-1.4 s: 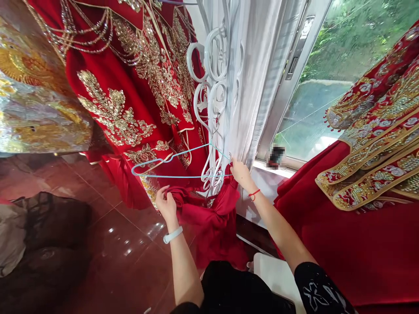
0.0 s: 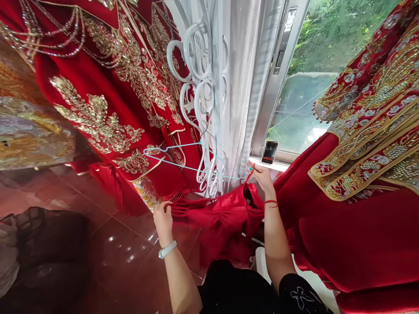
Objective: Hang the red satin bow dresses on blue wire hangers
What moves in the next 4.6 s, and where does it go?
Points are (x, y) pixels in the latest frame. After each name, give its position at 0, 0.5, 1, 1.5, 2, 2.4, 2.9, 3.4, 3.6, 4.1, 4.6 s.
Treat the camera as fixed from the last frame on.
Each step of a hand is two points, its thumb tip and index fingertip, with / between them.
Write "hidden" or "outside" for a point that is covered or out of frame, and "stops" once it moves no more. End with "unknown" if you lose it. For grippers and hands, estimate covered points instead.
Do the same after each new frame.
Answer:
red satin bow dress: (221, 222) (222, 218) (221, 223) (220, 224) (220, 228) (217, 221) (215, 218) (220, 212) (218, 215) (222, 216) (219, 207)
blue wire hanger: (202, 160) (202, 160) (203, 160) (208, 161) (210, 161) (204, 160) (209, 159) (215, 157) (213, 158) (213, 158) (208, 156)
left hand: (168, 206)/(172, 204) (168, 205)/(173, 204) (186, 201)/(186, 198) (175, 199)/(166, 195) (172, 200)/(164, 195) (164, 203)/(164, 199) (155, 184)/(134, 175) (168, 167)/(149, 151) (162, 172)/(140, 157) (184, 169)/(178, 147) (191, 210)/(193, 212)
right hand: (246, 170)/(246, 165) (256, 172)/(249, 168) (231, 179)/(228, 175) (233, 183)/(230, 178) (236, 186)/(235, 178) (241, 170)/(235, 172) (244, 153)/(250, 160) (246, 148)/(253, 155) (245, 147)/(253, 154) (241, 154)/(243, 154) (186, 176)/(184, 177)

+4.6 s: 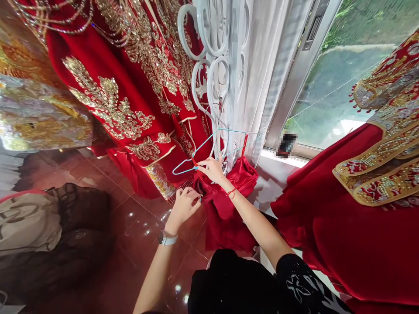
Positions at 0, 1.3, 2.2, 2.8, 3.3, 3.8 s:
left hand: (199, 200)/(201, 201) (193, 175)/(191, 163) (195, 160)/(194, 160) stops

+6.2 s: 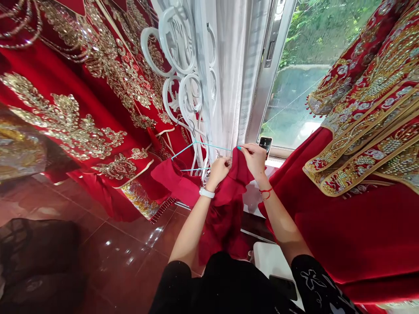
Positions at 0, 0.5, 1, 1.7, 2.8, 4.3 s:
red satin bow dress: (221, 202) (221, 204) (210, 209) (206, 211) (207, 209) (212, 222)
blue wire hanger: (200, 156) (198, 157) (198, 157) (199, 156) (199, 156) (193, 163)
left hand: (230, 165)/(235, 164) (231, 169)/(231, 167) (179, 191)/(177, 191) (166, 172)/(167, 160) (163, 173)/(163, 163) (160, 199)/(163, 193)
right hand: (240, 147)/(236, 151) (249, 190)/(245, 187) unknown

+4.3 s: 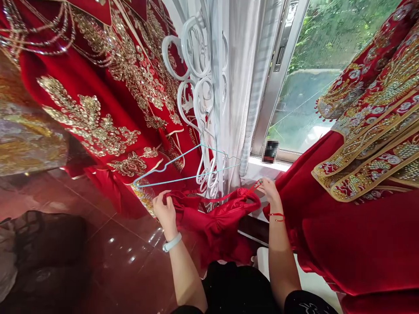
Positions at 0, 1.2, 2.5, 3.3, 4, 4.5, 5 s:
red satin bow dress: (217, 222) (223, 221) (221, 219) (222, 211) (220, 216) (220, 216) (218, 211)
blue wire hanger: (200, 164) (203, 159) (211, 163) (208, 157) (211, 158) stops
left hand: (167, 197)/(170, 192) (176, 204)/(162, 190) (167, 178)/(141, 160) (194, 219)/(195, 224) (157, 191)/(158, 185) (182, 177)/(185, 169) (184, 181)/(181, 180)
right hand: (258, 177)/(258, 185) (241, 165)/(240, 163) (243, 153)/(244, 157) (185, 182)/(180, 181) (188, 184)/(185, 184) (188, 185)/(185, 185) (247, 187)/(249, 181)

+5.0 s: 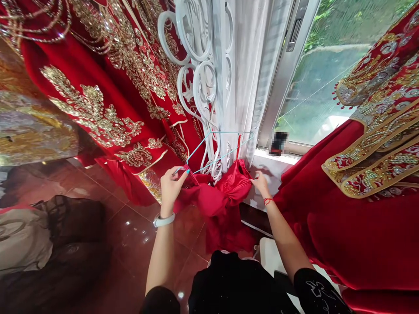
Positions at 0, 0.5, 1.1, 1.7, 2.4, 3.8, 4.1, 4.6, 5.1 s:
red satin bow dress: (221, 202) (222, 203) (227, 201) (231, 195) (225, 201) (223, 196) (223, 198) (227, 191) (232, 192)
left hand: (188, 173)/(185, 172) (188, 170)/(184, 170) (187, 169)/(183, 169) (188, 169)/(183, 171) (191, 170)/(187, 172) (192, 167)/(187, 162) (220, 162)/(221, 155) (248, 159)/(244, 159) (254, 157)/(248, 157)
right hand: (252, 180)/(254, 174) (257, 179)/(260, 183) (280, 162)/(281, 158) (267, 134)/(266, 135) (238, 152)/(234, 141) (260, 153)/(262, 144) (263, 167)/(262, 164) (267, 162)/(265, 162) (274, 148)/(271, 150)

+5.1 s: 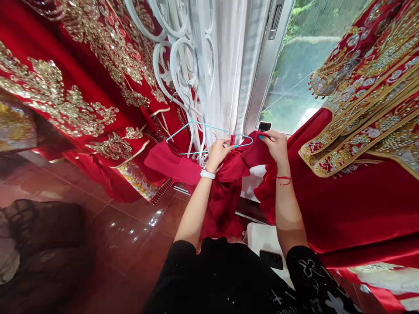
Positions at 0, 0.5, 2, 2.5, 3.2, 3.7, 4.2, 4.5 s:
red satin bow dress: (219, 181) (221, 183) (209, 188) (209, 188) (209, 188) (210, 189) (209, 188) (208, 184)
right hand: (257, 134)/(254, 137) (248, 131)/(245, 135) unknown

